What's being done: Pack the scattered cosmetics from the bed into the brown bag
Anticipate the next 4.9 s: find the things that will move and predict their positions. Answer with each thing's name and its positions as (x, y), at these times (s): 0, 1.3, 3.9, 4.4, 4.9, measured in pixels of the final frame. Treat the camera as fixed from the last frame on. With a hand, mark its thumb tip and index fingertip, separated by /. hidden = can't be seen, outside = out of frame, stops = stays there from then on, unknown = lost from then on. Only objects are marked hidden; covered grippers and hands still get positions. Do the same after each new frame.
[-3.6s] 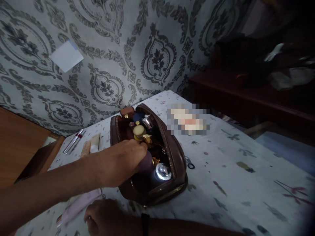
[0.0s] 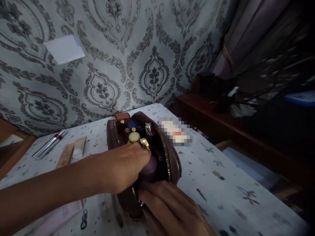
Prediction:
dark bottle with shiny silver cap: (142, 201) hidden (137, 193) stops
left hand: (140, 169)/(145, 171) (124, 161)/(132, 164) outside/(82, 221) outside/(82, 230) outside
right hand: (153, 197)/(138, 196) (143, 208)/(127, 191) (140, 166)/(138, 173) unknown

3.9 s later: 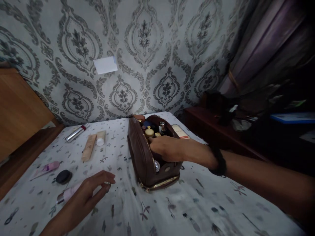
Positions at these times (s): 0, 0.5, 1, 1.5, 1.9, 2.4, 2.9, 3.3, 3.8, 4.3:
small jar with black lid: (64, 177) (64, 177) (64, 177) (64, 177) (64, 177) (64, 177) (62, 177) (74, 179) (84, 187) (88, 185)
left hand: (108, 186)/(114, 180) (105, 191)/(111, 188) (100, 195)/(107, 191) (97, 186)/(103, 186) (86, 182)/(94, 180) (56, 171)/(60, 165) (66, 177)/(64, 169) (71, 187)/(77, 169) (83, 195)/(89, 178) (84, 195)/(89, 176)

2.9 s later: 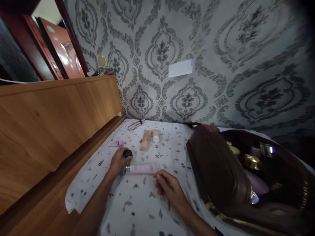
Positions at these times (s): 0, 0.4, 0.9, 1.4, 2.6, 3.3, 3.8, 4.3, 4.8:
small jar with black lid: (127, 155) (142, 161) (152, 172) (154, 172) (153, 171) (154, 171) (160, 161) (246, 153) (284, 183)
pale pink tube with silver cap: (144, 168) (144, 168) hidden hidden hidden hidden (152, 176) (152, 178) (155, 181)
left hand: (130, 156)/(129, 150) (141, 166)/(142, 154) (152, 177)/(155, 166) (152, 178)/(154, 165) (150, 174)/(152, 164) (150, 172)/(151, 163) (156, 165)/(159, 153) (237, 156)/(242, 139) (277, 186)/(290, 187)
right hand: (156, 172)/(154, 179) (155, 173)/(151, 168) (153, 177)/(151, 166) (152, 180)/(154, 170) (153, 179)/(155, 167) (161, 176)/(157, 169) (167, 175)/(161, 168) (162, 178)/(155, 171) (165, 180)/(156, 174)

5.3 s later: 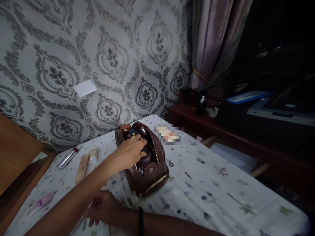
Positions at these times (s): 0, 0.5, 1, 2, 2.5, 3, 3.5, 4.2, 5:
small cream jar with gold lid: hidden hidden hidden hidden hidden hidden (63, 155) (96, 186) (96, 188)
pale pink tube with silver cap: hidden hidden hidden (85, 207) (89, 207) hidden hidden (79, 214) (79, 214)
left hand: (144, 153)/(146, 149) (144, 154)/(146, 147) (143, 155)/(147, 147) (85, 172)/(87, 171) (54, 172)/(57, 171) (73, 149)/(73, 148) (63, 152)/(64, 151) (97, 190)/(98, 180) (97, 193)/(97, 180)
right hand: (76, 222)/(83, 210) (76, 224)/(85, 211) (76, 224)/(84, 213) (82, 202)/(93, 207) (85, 192)/(91, 193) unknown

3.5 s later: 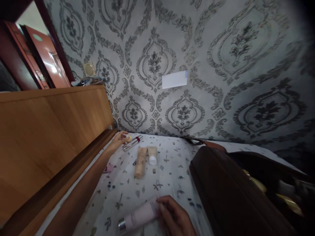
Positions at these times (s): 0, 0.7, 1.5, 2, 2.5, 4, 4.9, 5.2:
small cream jar with gold lid: (128, 138) (170, 209) (171, 212) (171, 212) (170, 214) (172, 218) (222, 197) (282, 193)
left hand: (130, 137)/(129, 135) (174, 224)/(174, 207) (174, 230)/(173, 205) (174, 228)/(169, 207) (174, 229)/(170, 204) (174, 233)/(173, 217) (239, 219)/(230, 190) outside

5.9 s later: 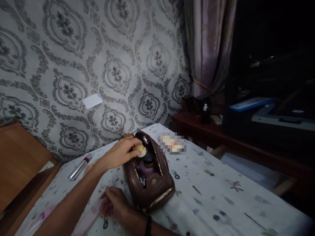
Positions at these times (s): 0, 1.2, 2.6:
small cream jar with gold lid: (141, 150) (147, 151) (147, 151)
pale pink tube with silver cap: (90, 215) (91, 216) (85, 221)
left hand: (138, 151)/(143, 147) (141, 151)/(145, 144) (87, 185)/(83, 180)
right hand: (105, 182)/(101, 196) (104, 183)/(101, 197) (93, 198)/(99, 204)

